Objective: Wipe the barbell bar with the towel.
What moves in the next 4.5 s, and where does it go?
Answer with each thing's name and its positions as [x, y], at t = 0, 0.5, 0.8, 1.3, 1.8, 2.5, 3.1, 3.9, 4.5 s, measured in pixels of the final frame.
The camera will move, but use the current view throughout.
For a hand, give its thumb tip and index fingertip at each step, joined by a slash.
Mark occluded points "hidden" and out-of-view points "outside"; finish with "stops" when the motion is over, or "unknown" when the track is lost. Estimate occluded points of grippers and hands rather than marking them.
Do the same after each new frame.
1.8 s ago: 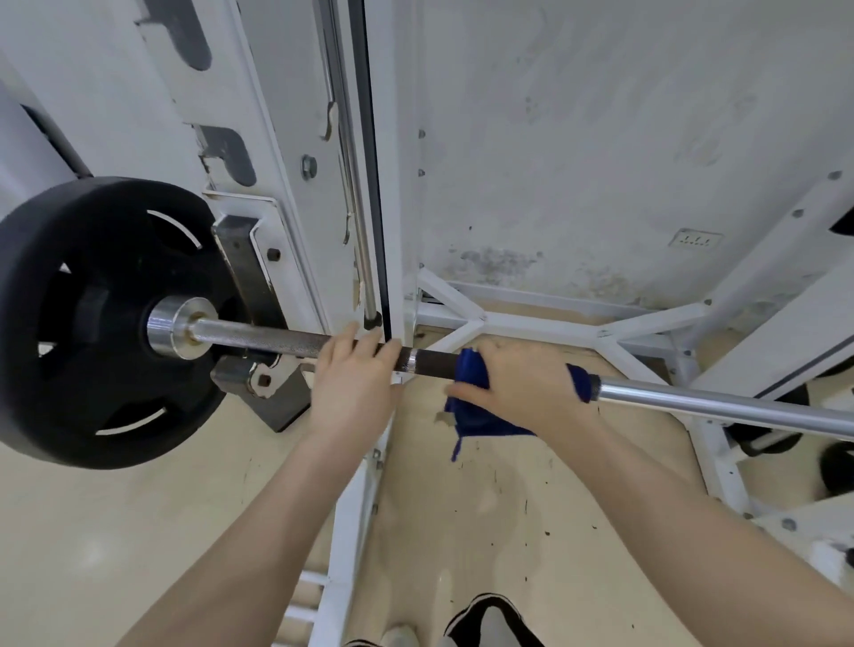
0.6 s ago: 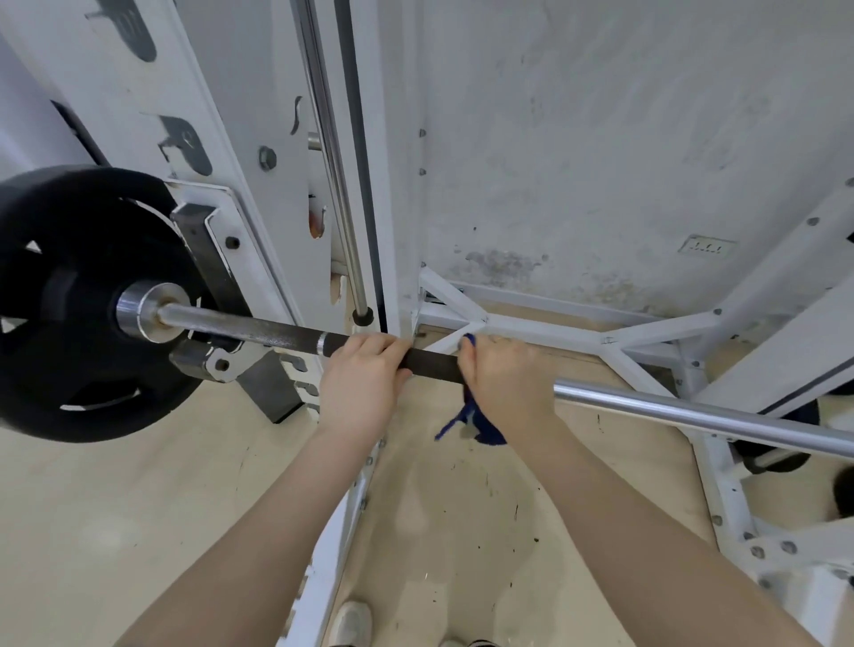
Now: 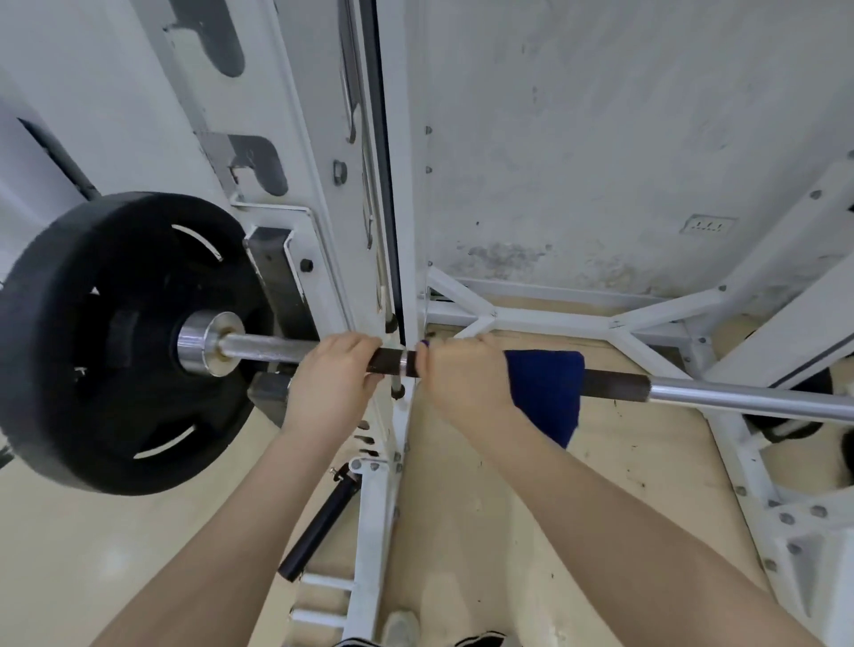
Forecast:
blue towel: [534, 384] [519, 390] [507, 390] [529, 388] [632, 404] [665, 408] [550, 407] [521, 389] [476, 392]
left hand: [373, 377]/[375, 346] [364, 360]/[366, 334] [364, 360]/[362, 334] [384, 365]/[385, 331] [459, 392]/[463, 362] [480, 385]/[472, 353] [430, 370]/[440, 336] [376, 378]/[404, 357] [381, 374]/[408, 354]
right hand: [439, 344]/[444, 377] [441, 349]/[437, 353] [420, 345]/[438, 375] [437, 344]/[455, 369] [515, 374]/[530, 380] [529, 398]/[547, 377] [498, 389]/[507, 411] [495, 382]/[485, 357] [476, 384]/[466, 369]

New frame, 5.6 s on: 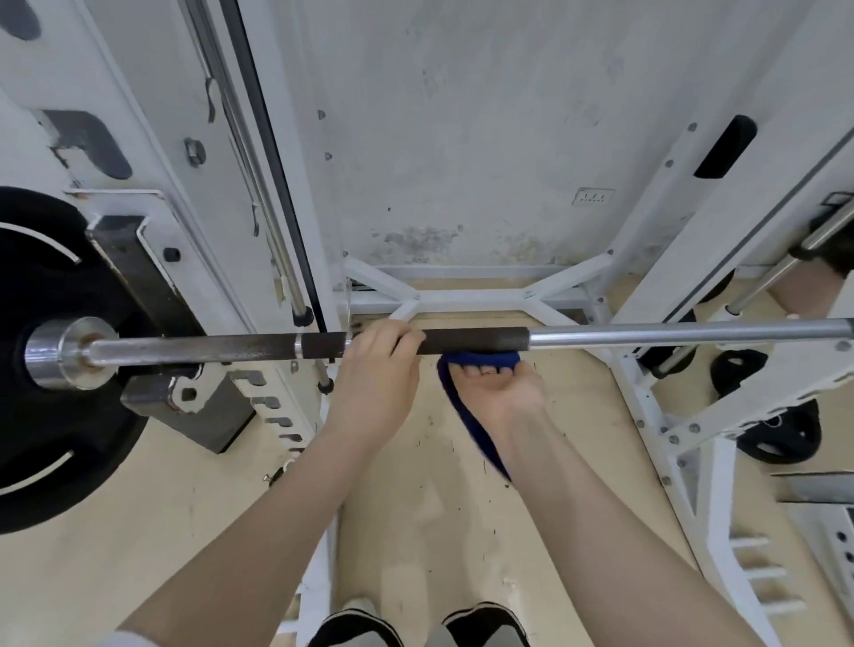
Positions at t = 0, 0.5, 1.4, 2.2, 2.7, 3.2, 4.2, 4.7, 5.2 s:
blue towel: [474, 367] [500, 370] [490, 399] [412, 336] [378, 348] [452, 354] [719, 404] outside outside
left hand: [411, 360]/[420, 335] [497, 425]/[478, 374] [470, 400]/[471, 365] [315, 343]/[330, 318] [315, 343]/[329, 324] [315, 347]/[330, 325] [701, 391]/[695, 363] outside [833, 351]/[811, 325]
right hand: [506, 354]/[485, 334] [525, 363]/[495, 355] [474, 400]/[471, 395] [407, 351]/[406, 329] [379, 360]/[371, 339] [450, 365]/[463, 342] [733, 386]/[707, 373] outside [849, 324]/[834, 333]

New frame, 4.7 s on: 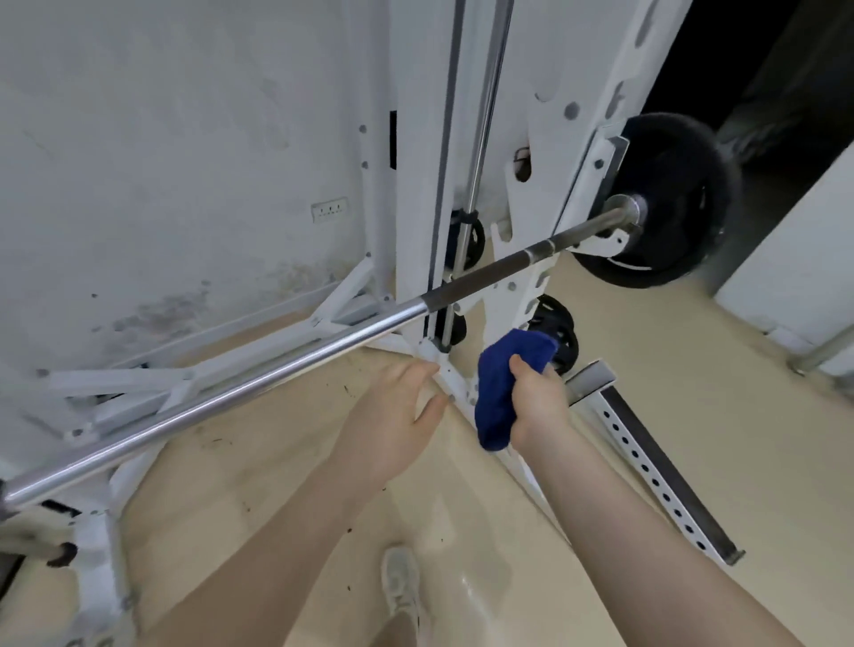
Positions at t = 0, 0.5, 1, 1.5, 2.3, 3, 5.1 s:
blue towel: [504, 378] [460, 273] [434, 273] [442, 275] [447, 273] [460, 273] [434, 317]
left hand: [441, 385]/[440, 354] [432, 325]/[417, 306] [416, 309]/[400, 310] [423, 334]/[408, 328] [411, 313]/[395, 309] [424, 310]/[396, 307] [401, 322]/[406, 311]
right hand: [512, 355]/[507, 356] [427, 299]/[433, 307] [404, 288]/[421, 304] [417, 287]/[430, 299] [415, 282]/[430, 295] [443, 282]/[456, 285] [472, 308]/[477, 295]

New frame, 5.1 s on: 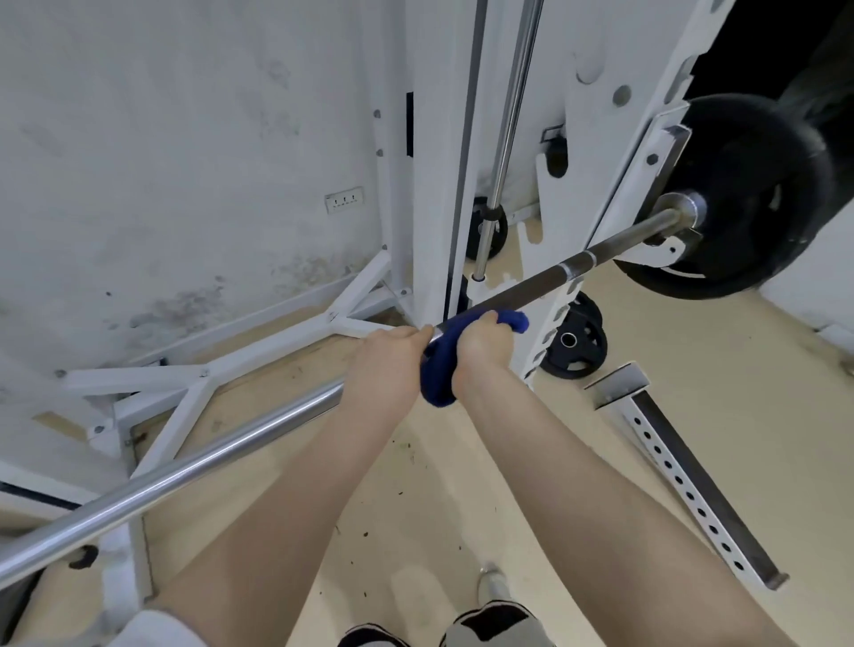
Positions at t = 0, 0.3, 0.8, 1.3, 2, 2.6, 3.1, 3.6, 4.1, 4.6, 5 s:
blue towel: [456, 344] [464, 328] [467, 321] [526, 309] [442, 305] [484, 283] [545, 261] [591, 258] [622, 257] [544, 252] [510, 307]
left hand: [418, 355]/[425, 340] [412, 350]/[424, 341] [412, 348]/[426, 339] [406, 360]/[427, 338] [413, 350]/[432, 328] [453, 337]/[446, 306] [496, 322]/[490, 295] [491, 322]/[486, 308] [489, 320]/[485, 306] [471, 322]/[477, 302] [447, 326]/[451, 320]
right hand: [502, 338]/[506, 318] [483, 321]/[513, 307] [476, 295]/[503, 275] [547, 277]/[563, 260] [446, 333]/[433, 307] [491, 290]/[486, 282] [551, 267]/[549, 250] [589, 260]/[594, 246] [637, 210]/[621, 205] [555, 238]/[556, 253] [498, 276]/[500, 288]

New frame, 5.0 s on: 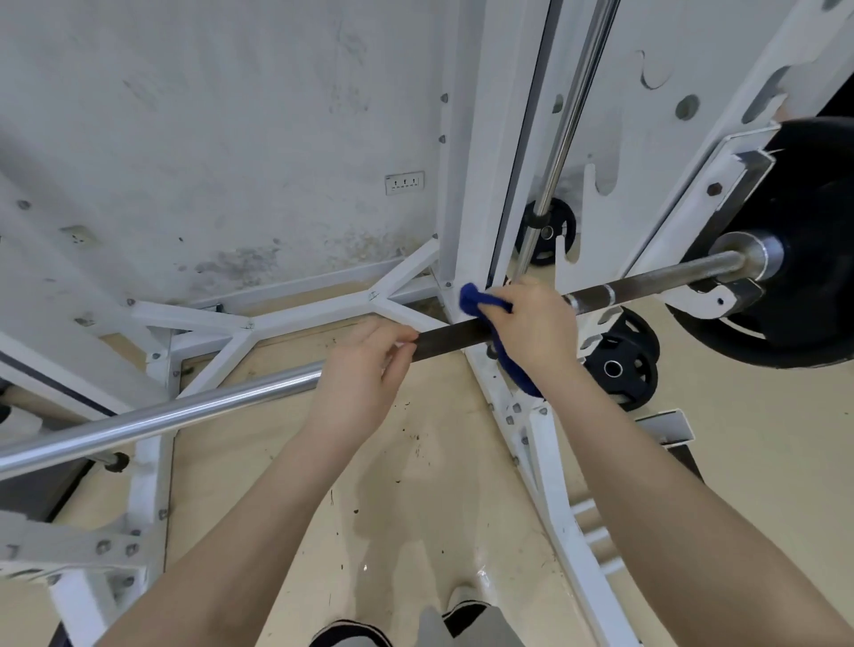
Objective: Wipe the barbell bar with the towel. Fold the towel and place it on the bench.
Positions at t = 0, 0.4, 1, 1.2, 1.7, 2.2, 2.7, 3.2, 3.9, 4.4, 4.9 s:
blue towel: [496, 331] [377, 448] [311, 469] [321, 453] [311, 643] outside outside outside outside outside outside
left hand: [407, 341]/[416, 334] [381, 391]/[328, 404] [295, 424]/[284, 421] [303, 438]/[287, 473] outside/[283, 646] outside outside unknown
right hand: [487, 295]/[491, 308] [343, 377]/[335, 392] [311, 411]/[291, 405] [335, 423]/[317, 425] [306, 563]/[254, 593] outside outside unknown

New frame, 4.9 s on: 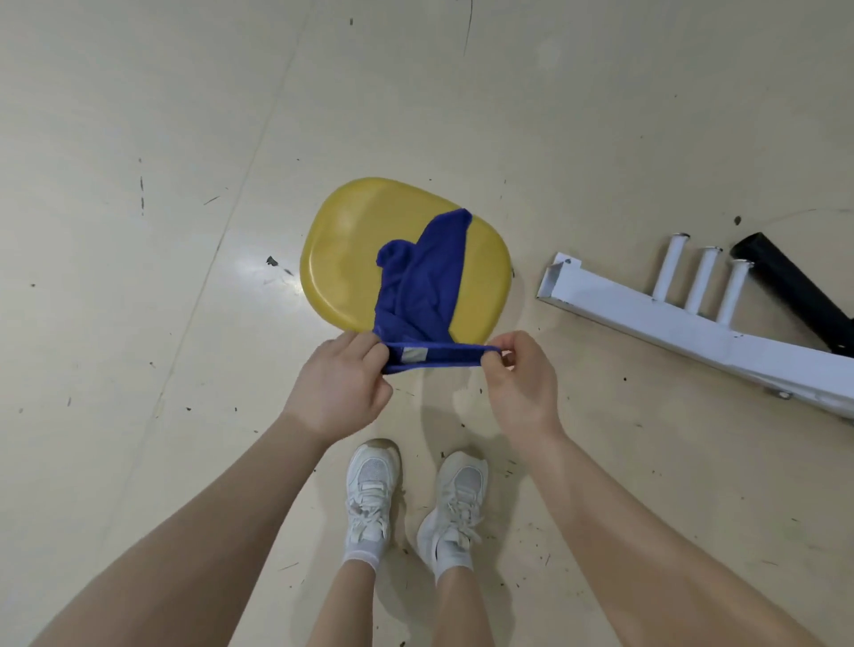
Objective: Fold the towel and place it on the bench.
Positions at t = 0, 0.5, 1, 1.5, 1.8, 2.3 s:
blue towel: [422, 300] [471, 288] [462, 221] [429, 276] [427, 266] [430, 288]
left hand: [372, 373]/[367, 375] [377, 259]/[354, 289] [395, 267]/[337, 296] [392, 298]/[373, 288] [378, 322]/[365, 336] [358, 297]/[369, 307]
right hand: [489, 353]/[485, 354] [590, 236]/[557, 230] [569, 310]/[551, 307] [469, 308]/[472, 310] [450, 332]/[454, 348] [466, 323]/[460, 337]

